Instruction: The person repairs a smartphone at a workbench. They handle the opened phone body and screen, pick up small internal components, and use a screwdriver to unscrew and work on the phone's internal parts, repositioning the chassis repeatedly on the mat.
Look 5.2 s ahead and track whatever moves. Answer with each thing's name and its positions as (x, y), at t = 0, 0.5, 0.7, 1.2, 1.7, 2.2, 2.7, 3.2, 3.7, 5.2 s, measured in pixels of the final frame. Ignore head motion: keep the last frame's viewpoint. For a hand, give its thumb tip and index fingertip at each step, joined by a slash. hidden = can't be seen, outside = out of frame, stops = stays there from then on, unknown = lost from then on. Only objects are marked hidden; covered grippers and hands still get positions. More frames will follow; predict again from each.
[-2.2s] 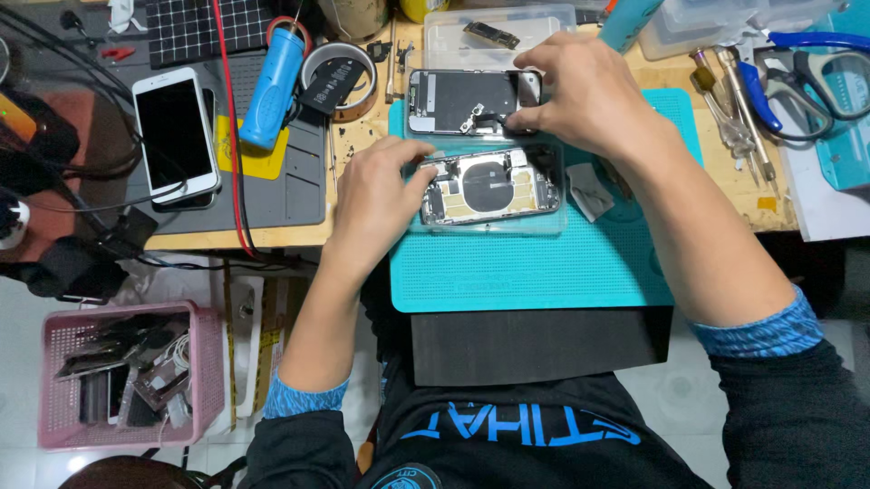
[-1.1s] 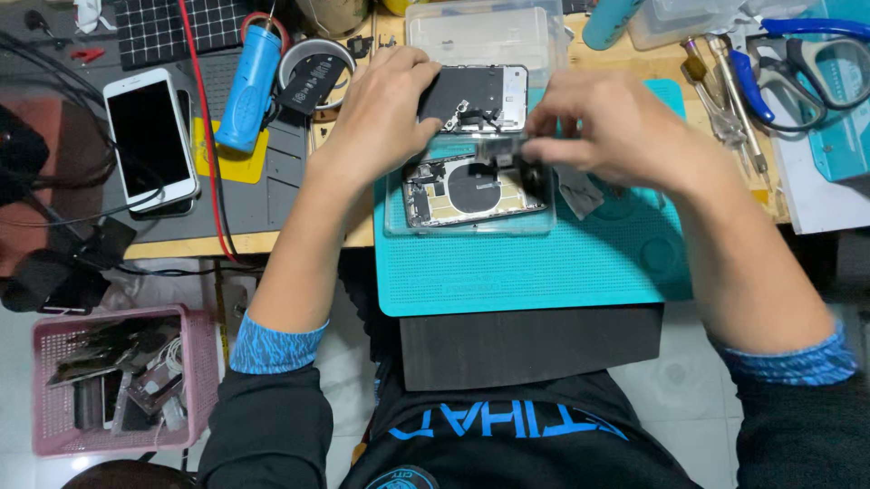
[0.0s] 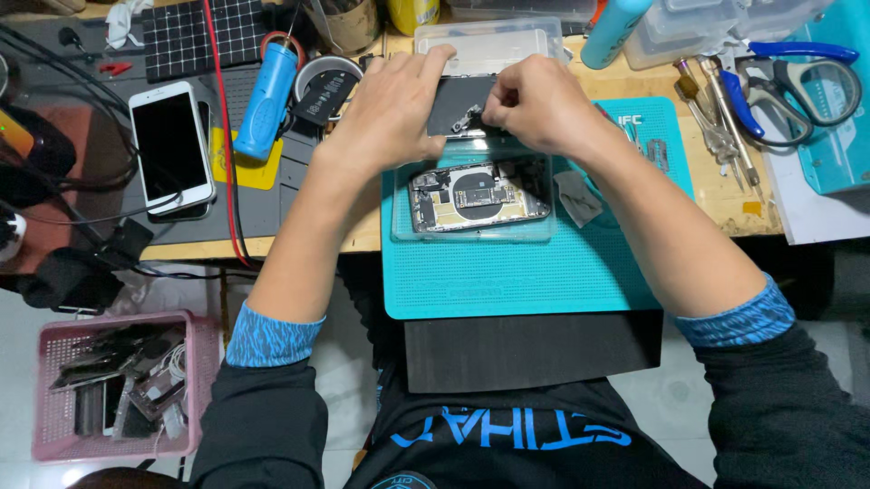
cracked black phone screen: (465, 106) (459, 105) (456, 102) (463, 95) (503, 109) (498, 111) (468, 196) (477, 192) stops
small silver metal bracket: (466, 120) (467, 120) (466, 112) (480, 192) (479, 200) (479, 200) hidden hidden hidden hidden
left hand: (457, 140)/(472, 25) (464, 136)/(474, 16) (464, 137)/(473, 17) (453, 128)/(462, 13) (453, 121)/(492, 70) (413, 87)/(403, 40) (411, 71)/(395, 16) (421, 67)/(406, 8) (451, 126)/(433, 75) (442, 54)/outside
right hand: (462, 107)/(470, 104) (450, 114)/(458, 103) (447, 93)/(452, 82) (473, 171)/(484, 159) (520, 26)/(489, 89) (512, 142)/(483, 83) (490, 232)/(469, 169) (544, 108)/(558, 65) (572, 63)/(562, 52) (514, 147)/(499, 138)

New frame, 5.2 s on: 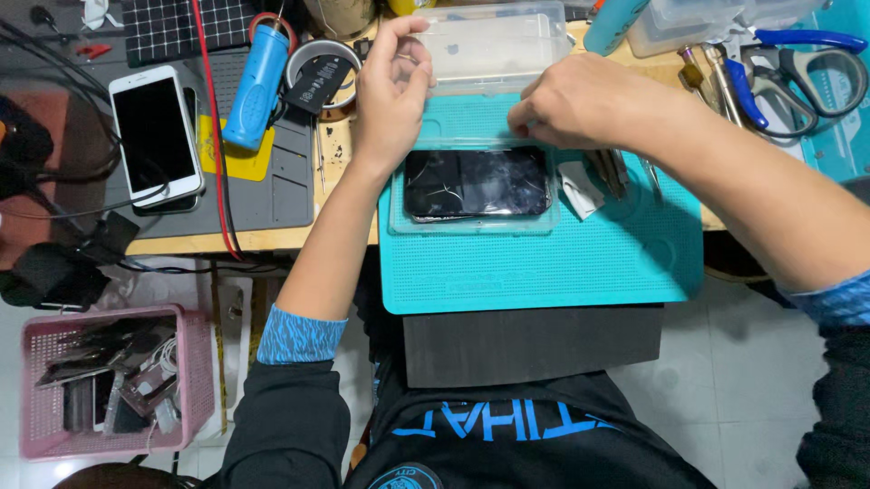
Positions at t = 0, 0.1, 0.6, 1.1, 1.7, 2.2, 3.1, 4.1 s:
left hand: (440, 40)/outside (439, 42)/outside (437, 44)/outside (436, 47)/outside (431, 51)/(429, 3) (433, 47)/outside (434, 45)/outside (450, 184)/(437, 177)
right hand: (514, 138)/(498, 128) (512, 139)/(494, 130) (524, 138)/(510, 128) (533, 143)/(524, 130) (541, 140)/(541, 129) (546, 155)/(543, 140) (538, 128)/(539, 118) (531, 200)/(519, 174)

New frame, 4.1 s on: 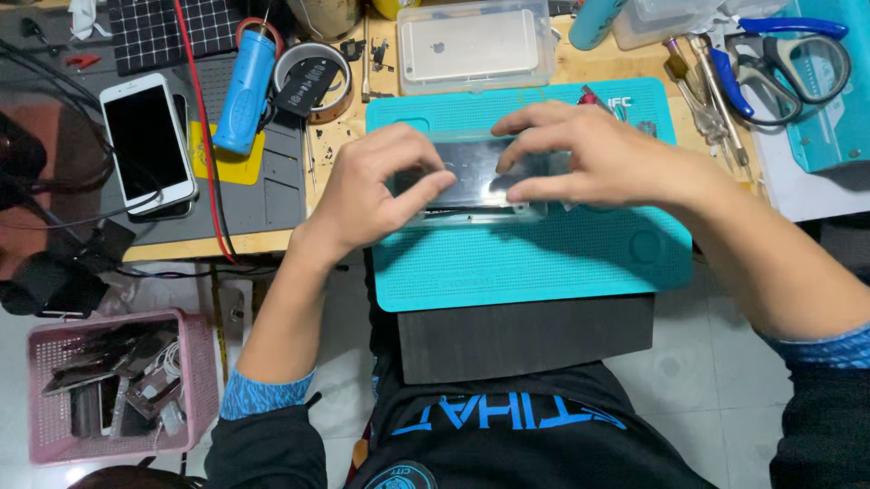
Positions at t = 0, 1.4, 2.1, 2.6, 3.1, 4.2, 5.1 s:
cracked black phone screen: (472, 177) (467, 171) (482, 30) (456, 40) stops
clear hinged plastic box: (469, 179) (467, 171) (471, 35) (461, 40) stops
clear hinged plastic box: hidden hidden hidden hidden (752, 47) (476, 150) (439, 133)
silver iPhone with black front: hidden hidden hidden hidden hidden (463, 140) (441, 135)
left hand: (441, 182)/(428, 175) (433, 216)/(421, 170) (474, 99)/(476, 44) (546, 173)/(555, 136) (553, 195)/(559, 165) (463, 142)/(452, 99) (431, 150)/(384, 80)
right hand: (522, 195)/(510, 170) (508, 216)/(492, 150) (596, 33)/(605, 28) unknown

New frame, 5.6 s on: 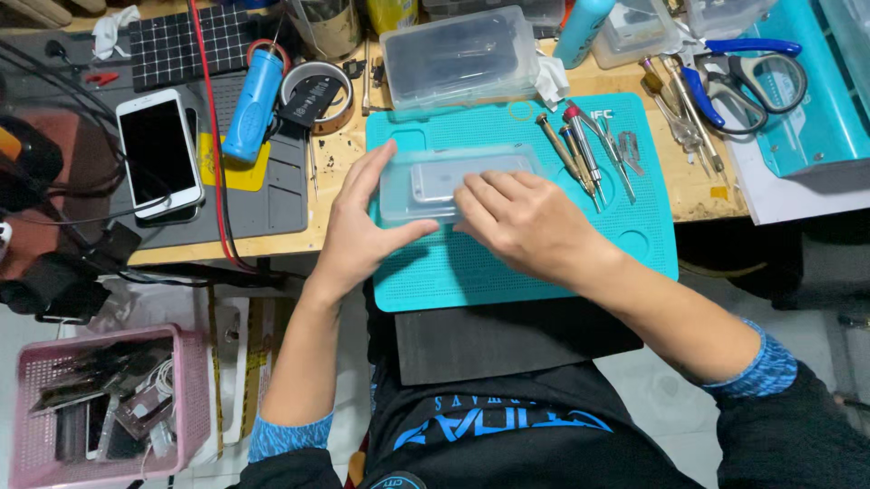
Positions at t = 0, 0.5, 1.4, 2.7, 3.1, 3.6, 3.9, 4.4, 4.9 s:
clear hinged plastic box: (455, 185) (467, 182) (480, 196) stops
silver iPhone with black front: (465, 181) (481, 181) (485, 176) (458, 119) (477, 139) (455, 155) (443, 158) (472, 162) (473, 160)
thin metal pry blade: (628, 147) (628, 147) (628, 147) (628, 147) (622, 150) (625, 149) (604, 139) (547, 112) (496, 133)
left hand: (433, 228)/(386, 134) (435, 222)/(423, 161) (454, 200)/(449, 186) (464, 131)/(459, 115) (484, 149)/(477, 134) (455, 151)/(440, 126) (428, 152)/(420, 105) (474, 144)/(454, 108) (485, 150)/(479, 118)
right hand: (465, 227)/(467, 190) (475, 71)/(476, 53) (553, 108)/(546, 98) (645, 116)/(650, 99) (608, 166)/(615, 134) (623, 150)/(626, 122) (643, 128)/(639, 119) (550, 131)/(557, 101) (511, 145)/(510, 131)

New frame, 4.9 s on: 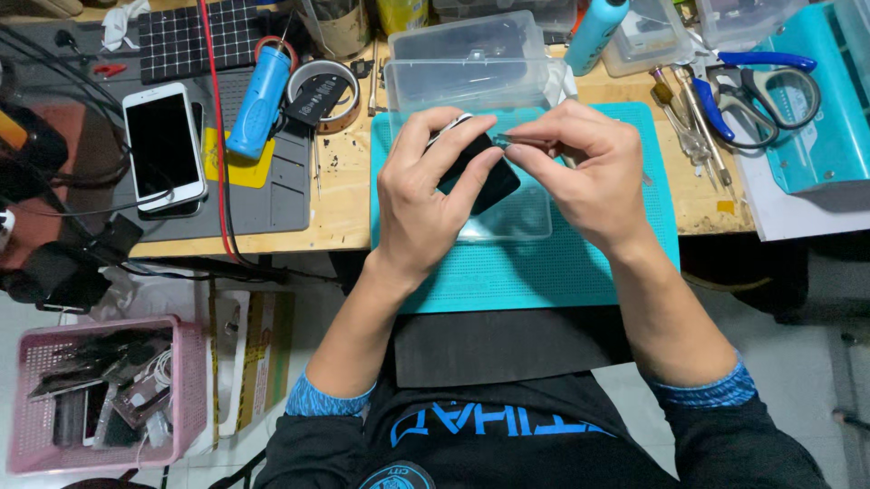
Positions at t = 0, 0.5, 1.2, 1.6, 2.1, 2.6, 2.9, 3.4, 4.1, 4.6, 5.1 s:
silver iPhone with black front: (476, 166) (472, 167) (459, 165) (459, 166) (456, 168) (465, 176) (457, 170) (445, 165) (457, 172) (449, 148) (442, 165)
thin metal pry blade: (500, 140) (513, 126) (468, 146) (466, 148) (468, 150) (476, 156) (479, 155) (473, 168) (483, 164) (487, 151) (480, 170)
left hand: (489, 156)/(484, 123) (462, 152)/(451, 104) (444, 154)/(439, 125) (443, 158)/(439, 130) (448, 159)/(442, 137) (467, 163)/(450, 136) (464, 155)/(451, 130) (456, 147)/(427, 132) (455, 151)/(437, 135) (453, 175)/(451, 121) (462, 204)/(435, 122)
right hand: (515, 151)/(515, 137) (506, 139)/(511, 125) (479, 157)/(480, 147) (475, 162)/(478, 150) (478, 156)/(476, 148) (480, 167)/(481, 160) (478, 168)/(481, 162) (481, 175)/(486, 170) (484, 176)/(485, 169) (487, 159)/(488, 155) (483, 183)/(480, 174)

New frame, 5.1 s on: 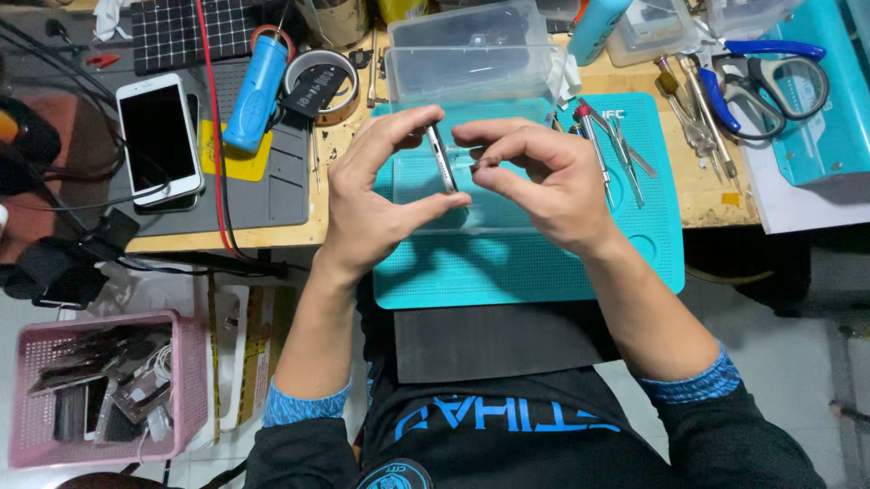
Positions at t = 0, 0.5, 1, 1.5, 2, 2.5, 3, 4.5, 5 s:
silver iPhone with black front: (443, 158) (428, 162) (429, 161) (430, 161) (432, 160) (433, 136) (433, 132) (454, 132) (448, 133)
thin metal pry blade: (481, 163) (458, 180) (453, 177) (454, 172) (455, 173) (459, 157) (464, 154) (484, 153) (635, 128)
left hand: (463, 198)/(435, 114) (446, 194)/(411, 119) (443, 190)/(409, 117) (440, 188)/(409, 120) (439, 184)/(414, 119) (443, 158)/(407, 110) (449, 142)/(409, 100) (471, 158)/(443, 105) (477, 162)/(409, 67)
right hand: (484, 176)/(481, 167) (463, 195)/(459, 186) (462, 190)/(460, 182) (461, 188)/(460, 179) (462, 185)/(460, 177) (462, 166)/(468, 164) (467, 159)/(471, 153) (485, 175)/(487, 165) (627, 118)/(640, 90)

